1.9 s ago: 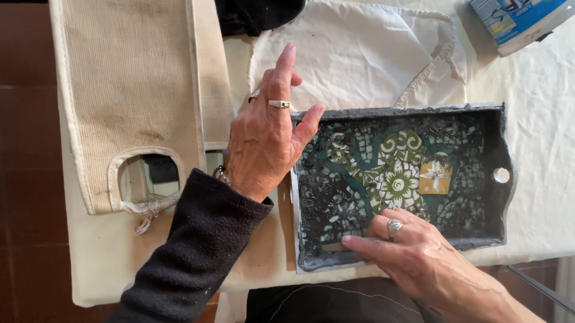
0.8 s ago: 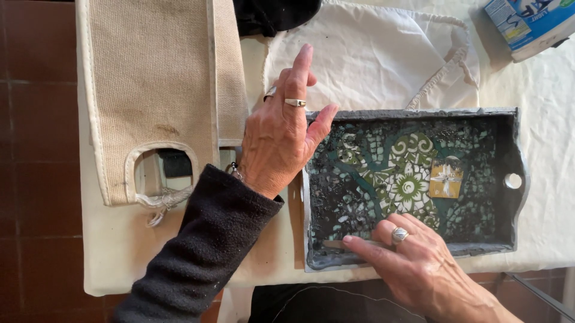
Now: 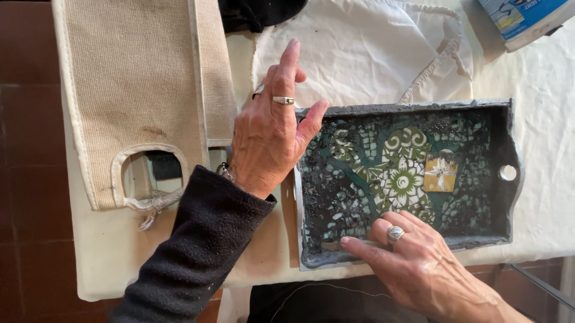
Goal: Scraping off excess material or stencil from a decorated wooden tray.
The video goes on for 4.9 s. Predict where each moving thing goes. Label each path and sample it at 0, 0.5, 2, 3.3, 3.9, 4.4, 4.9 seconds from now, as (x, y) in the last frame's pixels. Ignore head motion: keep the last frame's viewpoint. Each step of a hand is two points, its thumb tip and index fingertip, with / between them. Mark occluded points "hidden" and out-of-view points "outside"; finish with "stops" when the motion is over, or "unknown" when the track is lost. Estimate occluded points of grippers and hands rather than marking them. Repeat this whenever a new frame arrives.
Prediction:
small flat metal scraper: (334, 246) (331, 249) (388, 245) (362, 242) (340, 246) (354, 246) (321, 249)
left hand: (320, 101)/(295, 45) (321, 100)/(294, 45) (331, 111)/(297, 46) (322, 109)/(290, 48) (322, 105)/(291, 46) stops
right hand: (364, 257)/(343, 242) (362, 258)/(341, 246) (440, 265)/(402, 242) (407, 262)/(370, 239) (380, 261)/(351, 240) (392, 262)/(364, 241) (358, 263)/(331, 241)

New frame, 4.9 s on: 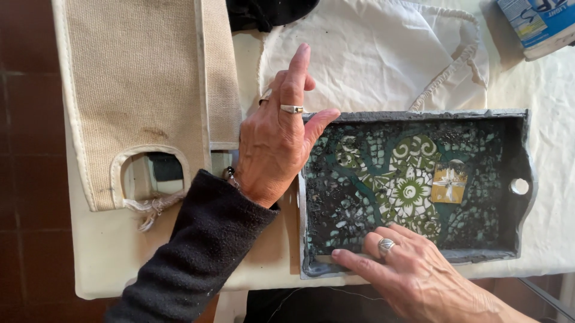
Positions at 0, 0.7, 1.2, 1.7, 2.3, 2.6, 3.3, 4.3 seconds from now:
small flat metal scraper: (327, 258) (327, 223) (316, 218) (315, 213) (316, 211) (313, 212) (319, 208) (313, 200)
left hand: (331, 109)/(304, 50) (316, 86)/(310, 28) (315, 89)/(312, 29) (317, 88)/(314, 28) (317, 90)/(313, 28) (316, 91)/(312, 30) (314, 91)/(312, 32) (313, 87)/(313, 28)
right hand: (365, 275)/(337, 252) (341, 248)/(337, 231) (333, 245)/(322, 224) (327, 241)/(320, 221) (327, 243)/(321, 218) (323, 240)/(320, 216) (328, 239)/(326, 215) (322, 235)/(319, 203)

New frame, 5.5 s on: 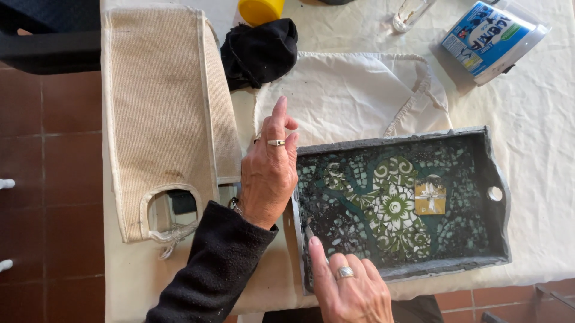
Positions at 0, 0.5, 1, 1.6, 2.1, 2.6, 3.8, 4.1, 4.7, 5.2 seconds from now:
small flat metal scraper: (310, 233) (313, 222) (318, 222) (314, 212) (318, 214) (316, 214) (315, 220) (316, 222) (310, 220) (312, 225)
right hand: (327, 266)/(315, 237) (324, 251)/(320, 224) (331, 250)/(323, 222) (326, 241)/(320, 216) (327, 241)/(322, 218) (324, 242)/(323, 217) (330, 244)/(321, 223) (328, 247)/(321, 226) (323, 253)/(316, 223) (325, 250)/(319, 223)

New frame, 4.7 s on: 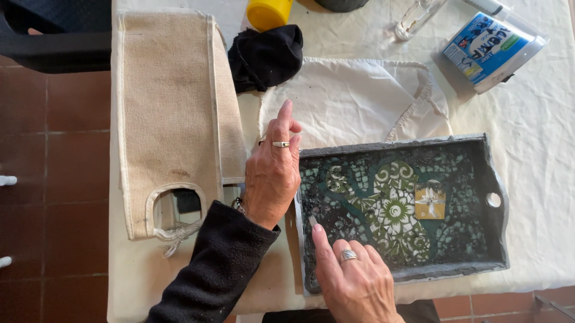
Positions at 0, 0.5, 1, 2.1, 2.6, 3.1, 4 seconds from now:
small flat metal scraper: (314, 223) (316, 228) (319, 215) (320, 220) (329, 213) (326, 220) (320, 230)
right hand: (326, 255)/(319, 225) (328, 253)/(322, 226) (330, 245)/(323, 216) (332, 251)/(325, 220) (340, 244)/(335, 215) (336, 252)/(331, 223) (332, 255)/(325, 229)

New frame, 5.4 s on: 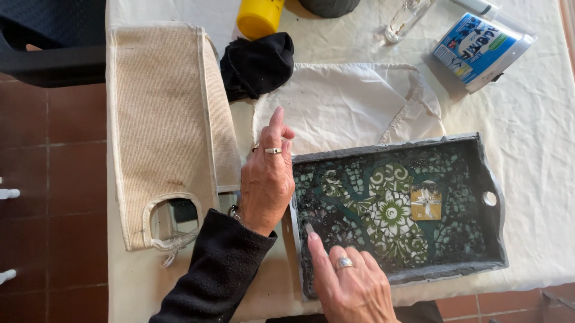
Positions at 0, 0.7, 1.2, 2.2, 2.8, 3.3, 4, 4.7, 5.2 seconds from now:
small flat metal scraper: (310, 230) (324, 212) (322, 208) (323, 217) (324, 218) (317, 205) (321, 209) (311, 207) (315, 214)
right hand: (323, 261)/(314, 229) (333, 246)/(325, 213) (332, 243)/(326, 214) (334, 245)/(327, 220) (335, 244)/(327, 216) (334, 236)/(322, 205) (336, 239)/(323, 209) (329, 235)/(317, 208) (331, 241)/(319, 215)

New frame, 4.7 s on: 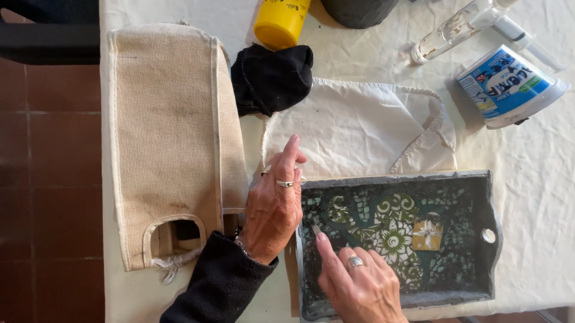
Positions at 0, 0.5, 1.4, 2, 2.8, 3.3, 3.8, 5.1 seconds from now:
small flat metal scraper: (316, 230) (319, 238) (322, 239) (338, 241) (338, 243) (338, 241) (333, 240) (330, 254)
right hand: (331, 260)/(322, 234) (333, 267)/(324, 242) (336, 270)/(329, 242) (351, 273)/(343, 242) (355, 275)/(346, 245) (354, 273)/(346, 245) (349, 271)/(340, 242) (349, 283)/(336, 257)

